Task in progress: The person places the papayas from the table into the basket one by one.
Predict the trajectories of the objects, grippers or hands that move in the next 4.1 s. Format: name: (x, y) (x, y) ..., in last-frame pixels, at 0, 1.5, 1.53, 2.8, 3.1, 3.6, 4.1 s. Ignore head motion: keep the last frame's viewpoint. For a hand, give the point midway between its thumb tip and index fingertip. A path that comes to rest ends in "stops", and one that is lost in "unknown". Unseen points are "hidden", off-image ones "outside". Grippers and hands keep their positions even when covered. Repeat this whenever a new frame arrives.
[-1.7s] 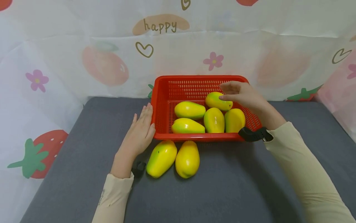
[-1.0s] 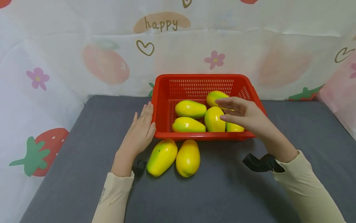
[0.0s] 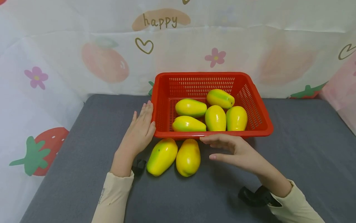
right hand: (202, 146) (193, 152) (193, 152) (188, 152) (188, 152) stops

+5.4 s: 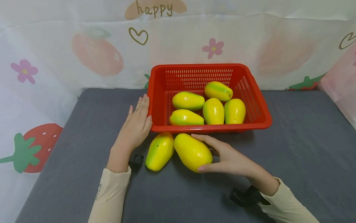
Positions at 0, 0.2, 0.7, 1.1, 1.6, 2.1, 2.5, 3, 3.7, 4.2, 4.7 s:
yellow papaya: (193, 152) (193, 152) (198, 149) (204, 141) (218, 127) (226, 116) (236, 108) (237, 101) (229, 104) (227, 107) (227, 107)
right hand: (191, 148) (192, 148) (196, 145) (204, 139) (216, 126) (224, 115) (233, 106) (232, 99) (225, 101) (228, 98) (224, 100)

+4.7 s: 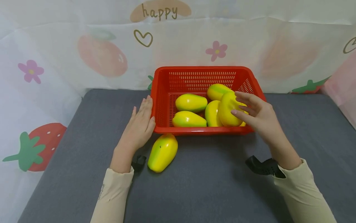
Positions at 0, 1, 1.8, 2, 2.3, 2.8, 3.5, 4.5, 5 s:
yellow papaya with green streak: (163, 154) (163, 154) (163, 154) (163, 154) (161, 153) (164, 153) (162, 149) (170, 157) (176, 151)
right hand: (227, 103) (202, 128) (175, 152) (173, 151) (169, 150) (165, 146) (160, 145) (167, 152) (172, 148)

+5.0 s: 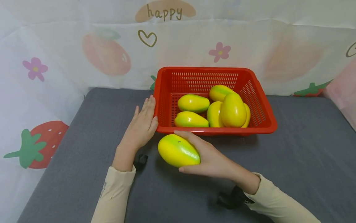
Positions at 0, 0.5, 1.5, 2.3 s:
yellow papaya with green streak: (179, 151) (184, 141) (190, 115) hidden
right hand: (175, 147) (179, 137) (187, 111) unknown

